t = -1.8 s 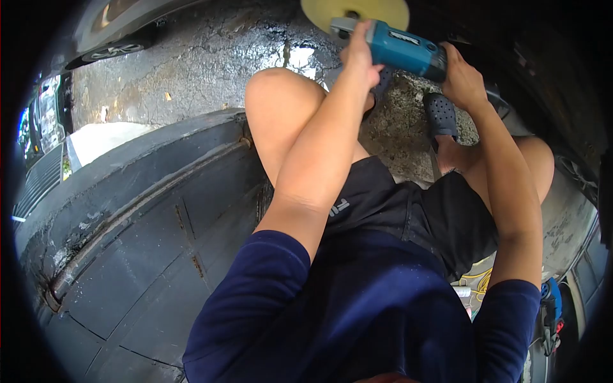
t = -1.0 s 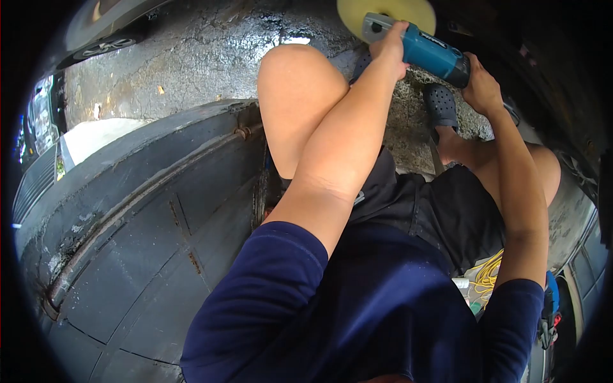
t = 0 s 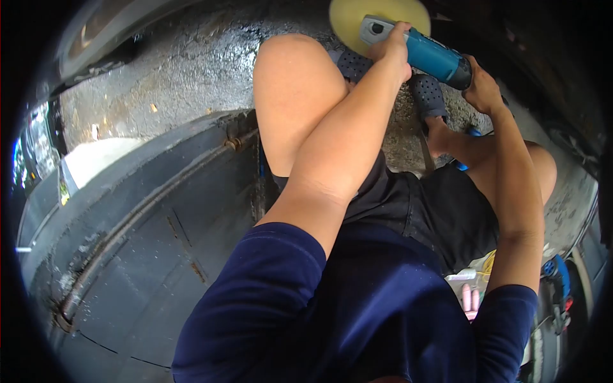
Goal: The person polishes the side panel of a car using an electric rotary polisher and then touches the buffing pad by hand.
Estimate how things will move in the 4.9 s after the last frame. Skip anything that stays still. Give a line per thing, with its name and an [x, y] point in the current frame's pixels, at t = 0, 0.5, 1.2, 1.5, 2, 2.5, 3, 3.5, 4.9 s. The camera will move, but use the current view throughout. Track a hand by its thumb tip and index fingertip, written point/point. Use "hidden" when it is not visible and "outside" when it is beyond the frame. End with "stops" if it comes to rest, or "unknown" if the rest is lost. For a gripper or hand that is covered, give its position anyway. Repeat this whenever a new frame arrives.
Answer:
teal rotary polisher with yellow buffing pad: [418, 50] [347, 23] [293, 15] [351, 16] [441, 49] [302, 9] [327, 20] [312, 22] [304, 18]
left hand: [405, 26]/[388, 39] [315, 7]/[294, 42] [259, 16]/[279, 27] [315, 12]/[335, 28] [410, 28]/[414, 43] [261, 6]/[284, 23] [296, 7]/[286, 38] [279, 11]/[263, 39] [268, 9]/[256, 39]
right hand: [470, 88]/[462, 56] [389, 60]/[386, 24] [356, 34]/outside [423, 48]/outside [501, 107]/[488, 49] [372, 24]/outside [388, 48]/[367, 6] [367, 54]/[355, 13] [365, 49]/[348, 6]

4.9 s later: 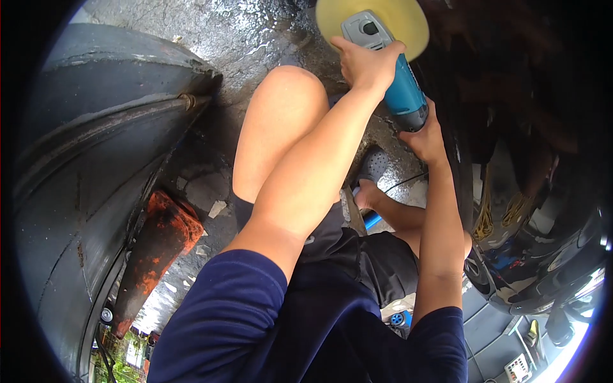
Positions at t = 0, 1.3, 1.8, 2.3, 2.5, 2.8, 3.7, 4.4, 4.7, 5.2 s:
teal rotary polisher with yellow buffing pad: [397, 77] [408, 114] [435, 192] [427, 188] [415, 148] [390, 98] [430, 197] [430, 189] [428, 164] [444, 207]
left hand: [400, 50]/[345, 42] [408, 92]/[382, 90] [447, 178]/[439, 182] [440, 169]/[422, 167] [431, 133]/[388, 118] [409, 80]/[354, 63] [442, 182]/[427, 177] [445, 173]/[437, 174] [439, 144]/[432, 144] [452, 189]/[444, 190]
right hand: [402, 134]/[421, 97] [427, 169]/[441, 139] [443, 234]/[454, 211] [430, 230]/[443, 205] [419, 192]/[432, 164] [400, 154]/[411, 121] [430, 242]/[442, 217] [433, 234]/[446, 211] [435, 209]/[449, 185] [447, 246]/[462, 228]

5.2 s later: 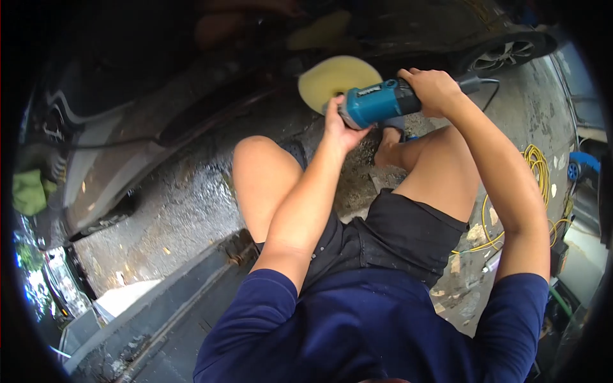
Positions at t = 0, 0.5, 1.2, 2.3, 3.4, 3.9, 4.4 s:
teal rotary polisher with yellow buffing pad: [366, 103] [449, 91] [433, 97] [453, 94] [288, 131] [409, 100] [335, 118]
left hand: [339, 94]/[356, 94] [428, 71]/[437, 83] [414, 77]/[423, 85] [436, 71]/[444, 82] [261, 124]/[274, 123] [393, 79]/[399, 89] [315, 101]/[324, 107]
right hand: [428, 105]/[405, 77] [495, 112]/[486, 83] [475, 120]/[468, 94] [497, 124]/[490, 94] [340, 128]/[321, 104] [460, 124]/[440, 94] [388, 127]/[369, 102]

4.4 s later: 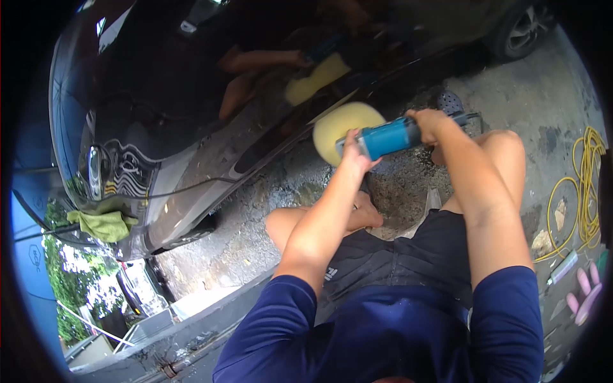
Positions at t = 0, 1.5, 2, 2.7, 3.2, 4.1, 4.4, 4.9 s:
teal rotary polisher with yellow buffing pad: [377, 140] [469, 92] [320, 164] [400, 118] [492, 91] [287, 177] [356, 138] [427, 118]
left hand: [355, 126]/[368, 130] [441, 70]/[452, 76] [295, 158]/[305, 156] [375, 107]/[383, 107] [473, 68]/[459, 95] [268, 175]/[274, 172] [336, 131]/[328, 139] [426, 100]/[387, 118]
right hand: [429, 142]/[408, 118] [529, 108]/[503, 71] [370, 153]/[343, 133] [454, 116]/[425, 89] [529, 119]/[513, 80] [336, 169]/[311, 147] [401, 143]/[382, 116] [445, 147]/[444, 114]

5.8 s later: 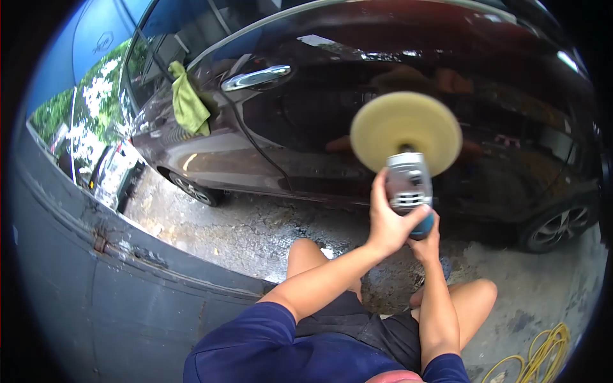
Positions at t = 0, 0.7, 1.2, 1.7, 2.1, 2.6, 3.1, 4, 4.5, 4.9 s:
teal rotary polisher with yellow buffing pad: [410, 187] [429, 92] [243, 85] [232, 75] [311, 49] [229, 146] [220, 137] [217, 128] [209, 122] [210, 112]
left hand: [425, 208]/[389, 173] [451, 142]/[418, 95] [263, 88]/[255, 82] [244, 84]/[244, 68] [252, 72]/[300, 24] [229, 142]/[234, 132] [221, 136]/[218, 129] [215, 127]/[211, 116] [207, 122]/[207, 109] [209, 111]/[210, 100]
right hand: [401, 234]/[426, 209] [406, 190]/[416, 174] [271, 160]/[288, 138] [275, 147]/[292, 106] [366, 182]/[394, 122] [265, 214]/[273, 189] [246, 193]/[253, 171] [233, 185]/[244, 156] [228, 173]/[237, 143] [233, 167]/[242, 133]

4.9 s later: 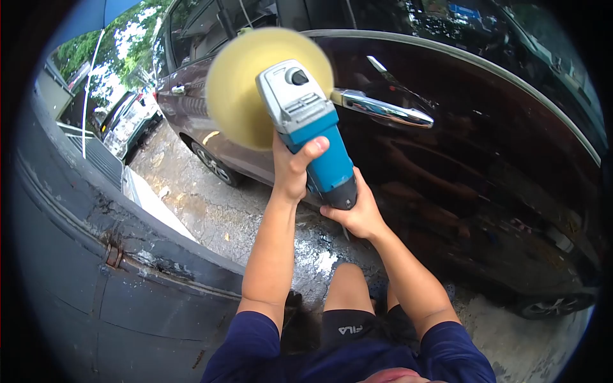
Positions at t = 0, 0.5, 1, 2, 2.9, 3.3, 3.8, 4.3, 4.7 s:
teal rotary polisher with yellow buffing pad: [310, 130] [365, 111] [488, 137] [449, 98] [426, 243] [436, 244] [495, 216] [513, 230] [505, 227]
left hand: [326, 144]/[316, 115] [376, 128]/[382, 102] [494, 160]/[503, 130] [443, 112]/[474, 102] [424, 264]/[450, 238] [435, 267]/[456, 238] [490, 241]/[511, 214] [507, 254]/[525, 220] [500, 255]/[514, 206]
right hand: [323, 210]/[338, 167] [371, 204]/[398, 155] [444, 233]/[481, 209] [419, 194]/[477, 164] [419, 318]/[457, 283] [424, 321]/[462, 287] [461, 299]/[503, 271] [472, 304]/[512, 282] [467, 300]/[506, 278]

